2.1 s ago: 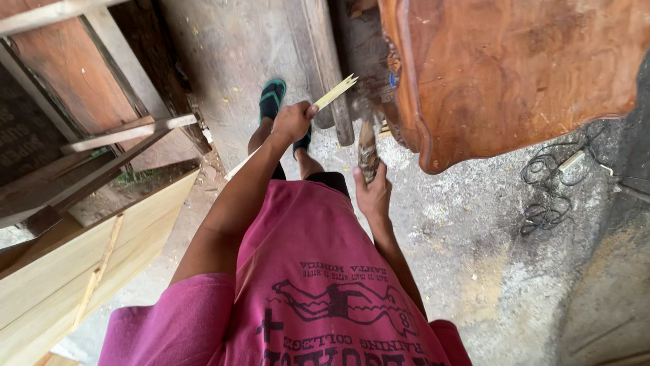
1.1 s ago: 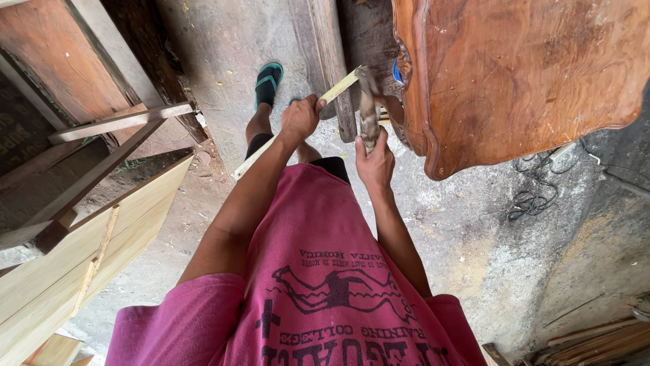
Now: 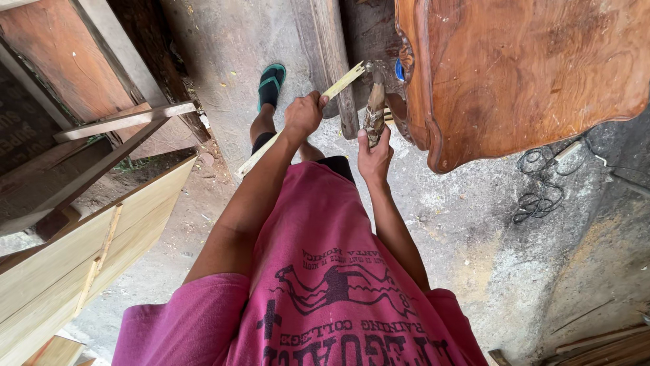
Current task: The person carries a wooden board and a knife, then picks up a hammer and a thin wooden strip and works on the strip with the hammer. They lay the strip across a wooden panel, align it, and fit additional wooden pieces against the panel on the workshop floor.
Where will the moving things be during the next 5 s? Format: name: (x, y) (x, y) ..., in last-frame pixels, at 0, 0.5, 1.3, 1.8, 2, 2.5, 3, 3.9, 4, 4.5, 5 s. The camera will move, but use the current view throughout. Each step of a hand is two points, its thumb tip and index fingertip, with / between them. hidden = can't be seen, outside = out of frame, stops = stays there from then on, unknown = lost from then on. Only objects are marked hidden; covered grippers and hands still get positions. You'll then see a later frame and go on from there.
thin pale wooden strip: (324, 98) (326, 95) (327, 91) (326, 93) (323, 93) (262, 68) (216, 82) (240, 207) (252, 210) (358, 236) (367, 248)
claw hammer with wooden handle: (375, 106) (376, 118) (380, 114) (379, 108) (374, 111) (377, 117) (374, 139) (362, 290) (375, 295) (425, 297) (448, 315)
left hand: (334, 87)/(323, 96) (334, 90)/(321, 95) (340, 82)/(328, 86) (338, 83)/(324, 90) (334, 86)/(319, 93) (265, 75)/(259, 63) (213, 91)/(219, 79) (244, 221)/(247, 202) (254, 224)/(255, 200) (350, 250)/(348, 233) (358, 259)/(363, 242)
right hand: (357, 119)/(378, 107) (364, 113)/(379, 101) (364, 127)/(386, 120) (361, 113)/(391, 95) (358, 115)/(390, 105) (366, 149)/(375, 141) (364, 173)/(369, 162) (360, 314)/(360, 295) (367, 318)/(368, 299) (413, 325)/(412, 303) (449, 343)/(440, 311)

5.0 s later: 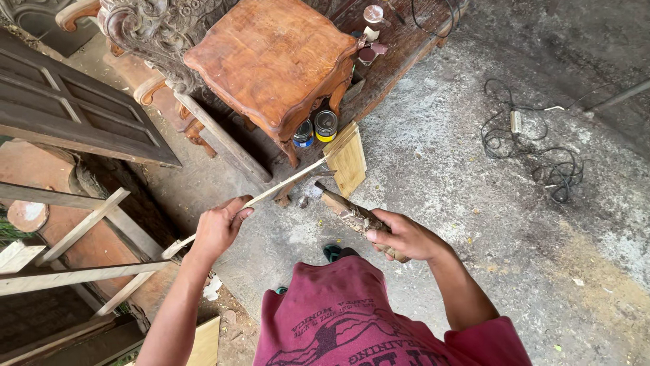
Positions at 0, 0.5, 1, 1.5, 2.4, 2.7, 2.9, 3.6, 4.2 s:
thin pale wooden strip: (254, 201) (247, 205) (259, 206) (256, 212) (242, 216) (231, 214) (236, 216) (227, 220) (222, 222)
claw hammer with wooden handle: (351, 215) (341, 211) (370, 191) (369, 184) (320, 207) (356, 184) (323, 205) (352, 195) (337, 213)
left hand: (251, 212)/(250, 200) (242, 216)/(241, 202) (260, 217)/(257, 207) (257, 224)/(252, 214) (246, 227)/(239, 217) (234, 225)/(227, 216) (237, 225)/(230, 214) (226, 231)/(220, 224) (225, 231)/(219, 224)
right hand: (368, 233)/(360, 226) (356, 235)/(355, 229) (370, 220)/(372, 204) (369, 210)/(366, 199) (333, 233)/(327, 225) (358, 212)/(351, 200) (339, 234)/(339, 223) (356, 229)/(350, 216) (352, 238)/(341, 227)

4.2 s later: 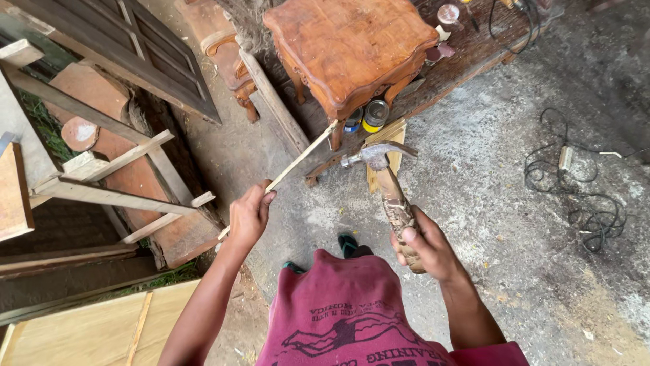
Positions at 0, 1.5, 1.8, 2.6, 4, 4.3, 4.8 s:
thin pale wooden strip: (274, 183) (263, 183) (266, 193) (263, 201) (289, 205) (274, 207) (264, 225)
claw hammer with wooden handle: (394, 201) (380, 188) (379, 180) (343, 218) (317, 193) (322, 199) (346, 212)
left hand: (275, 192)/(271, 184) (264, 195)/(258, 184) (269, 202)/(263, 192) (264, 208)/(259, 199) (290, 214)/(286, 214) (278, 217)/(274, 216) (263, 236)/(258, 233)
right hand: (406, 229)/(393, 216) (389, 214)/(380, 206) (390, 210)/(378, 194) (369, 228)/(345, 227) (321, 215)/(319, 209) (334, 211)/(328, 215) (362, 225)/(363, 223)

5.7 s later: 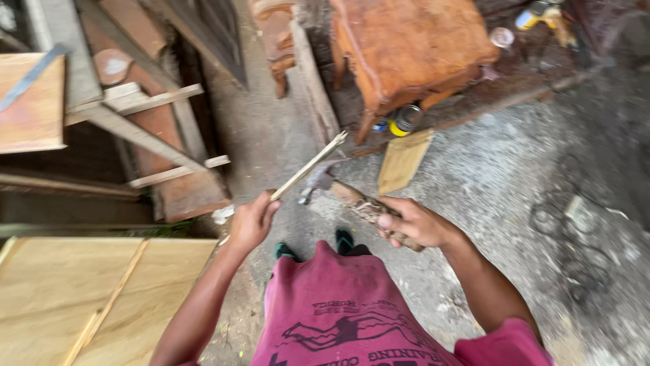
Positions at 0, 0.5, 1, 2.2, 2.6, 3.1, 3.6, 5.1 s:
thin pale wooden strip: (279, 192) (278, 192) (288, 192) (207, 150) (189, 159) (171, 153) (168, 163) (256, 143)
claw hammer with wooden handle: (363, 206) (354, 213) (365, 211) (363, 205) (330, 229) (334, 213) (355, 208) (360, 184)
left hand: (279, 203)/(275, 194) (278, 204)/(272, 200) (286, 202)/(281, 197) (212, 157)/(223, 159) (194, 161)/(206, 161) (221, 178)/(216, 165) (212, 176)/(216, 173) (266, 149)/(281, 158)
right hand: (378, 218)/(371, 222) (369, 235)/(368, 226) (381, 225)/(370, 223) (359, 230)/(364, 227) (334, 253)/(336, 244) (338, 241)/(341, 212) (374, 243)/(359, 213) (369, 177)/(352, 161)

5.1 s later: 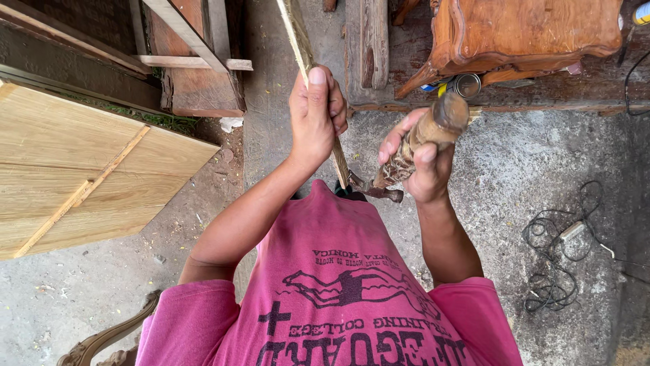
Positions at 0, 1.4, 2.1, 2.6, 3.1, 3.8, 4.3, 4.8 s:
thin pale wooden strip: (305, 61) (311, 62) (180, 60) (255, 40) (371, 27) (367, 28) (368, 29) (361, 27)
claw hammer with wooden handle: (411, 155) (410, 181) (395, 168) (387, 157) (411, 110) (402, 98) (396, 98) (402, 96)
left hand: (315, 73)/(328, 90) (323, 67)/(328, 80) (206, 76)/(207, 67) (294, 79)/(293, 66) (384, 46)/(382, 40) (385, 44)/(380, 41) stops
right hand: (429, 153)/(410, 124) (427, 196)/(426, 151) (394, 177)/(402, 156) (391, 185)/(402, 153) (404, 137)/(410, 117) (395, 115)/(409, 104) (392, 114)/(405, 101) (394, 111)/(408, 97)

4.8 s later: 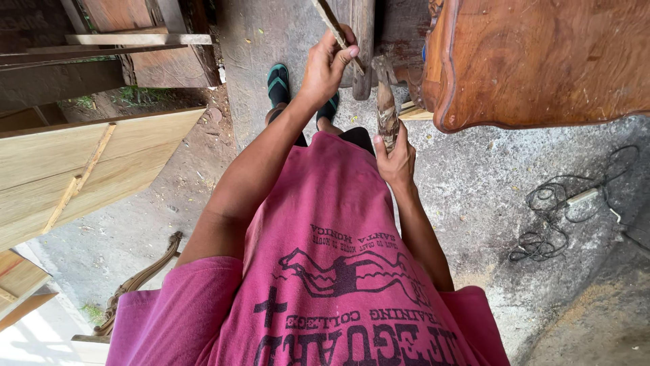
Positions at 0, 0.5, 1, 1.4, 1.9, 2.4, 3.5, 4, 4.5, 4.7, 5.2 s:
thin pale wooden strip: (331, 21) (327, 26) (289, 29) (287, 43) (291, 44) (295, 45) (287, 57) (289, 59) (292, 60) (284, 64) (242, 85)
claw hammer with wooden handle: (387, 109) (380, 106) (393, 112) (391, 118) (395, 95) (393, 92) (396, 94) (401, 100) (395, 100) (392, 105) (399, 119)
left hand: (359, 46)/(353, 38) (355, 43)/(348, 37) (334, 28)/(329, 24) (316, 16)/(311, 23) unknown
right hand: (374, 130)/(396, 108) (369, 128)/(389, 107) (377, 135)/(398, 117) (376, 140)/(397, 129) (380, 118)/(403, 102) (378, 117)/(398, 103) (381, 121)/(404, 106) (383, 127)/(405, 111) (378, 118)/(397, 107) (376, 129)/(394, 116) (383, 154)/(401, 136)

